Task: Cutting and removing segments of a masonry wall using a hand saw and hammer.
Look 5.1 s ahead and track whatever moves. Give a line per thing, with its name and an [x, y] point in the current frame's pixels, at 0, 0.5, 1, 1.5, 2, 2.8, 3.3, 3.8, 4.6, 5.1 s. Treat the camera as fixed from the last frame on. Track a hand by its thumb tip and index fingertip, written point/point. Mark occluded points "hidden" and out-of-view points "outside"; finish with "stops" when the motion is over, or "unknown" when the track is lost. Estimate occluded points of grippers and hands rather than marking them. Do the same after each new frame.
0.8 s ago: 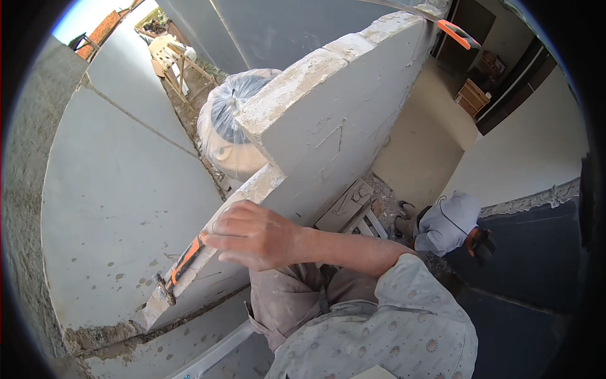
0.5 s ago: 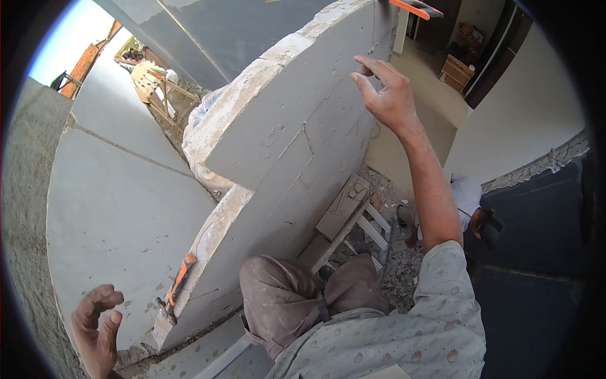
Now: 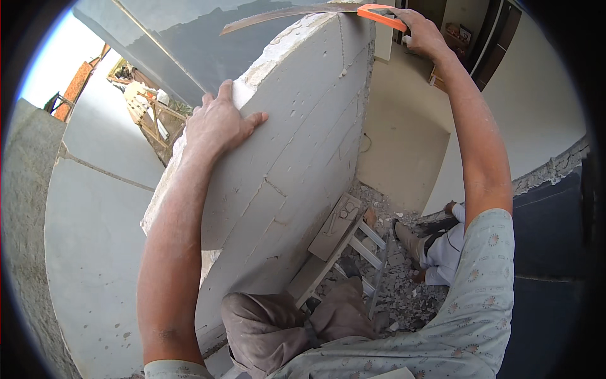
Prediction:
hand saw with orange handle: [329, 8] outside outside [351, 18] [357, 15] [385, 20] [362, 19] [354, 21] [417, 26] [388, 28]
left hand: [270, 116]/[224, 86] [259, 121]/[221, 89] [255, 126]/[219, 93] [316, 59]/[266, 48] [313, 53]/[272, 45] [310, 56]/[270, 48] [311, 54]/[271, 44] [311, 50]/[275, 44] stops
right hand: [400, 37]/[395, 10] [374, 4]/outside [377, 15]/[377, 13] [406, 57]/[407, 59] [413, 43]/[416, 38] [430, 32]/[431, 40] [418, 21]/[427, 39] [389, 13]/[392, 20] [445, 14]/[449, 18] [421, 22]/[427, 23]

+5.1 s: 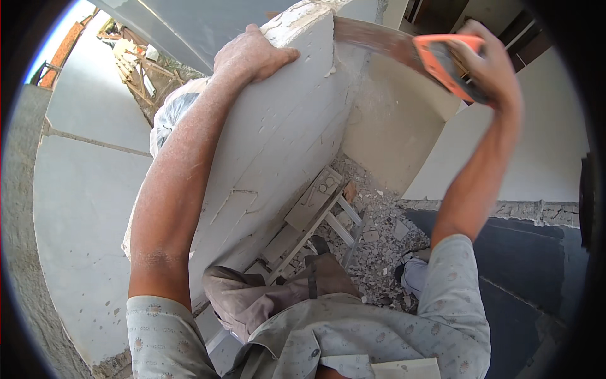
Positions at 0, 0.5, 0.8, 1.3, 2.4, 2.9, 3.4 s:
hand saw with orange handle: [394, 45] [349, 41] [407, 58] [348, 49] [345, 65] [521, 106] [353, 36]
left hand: [294, 57]/[253, 39] [290, 56]/[252, 36] [294, 56]/[255, 40] [290, 54]/[253, 36] [286, 54]/[254, 33] [288, 58]/[258, 39] [241, 114]/[213, 81]
right hand: [442, 40]/[449, 41] [409, 42]/[418, 39] [444, 50]/[458, 58] [404, 46]/[422, 52] [397, 69]/[415, 70] [570, 184]/[573, 178] [480, 187]/[441, 133]

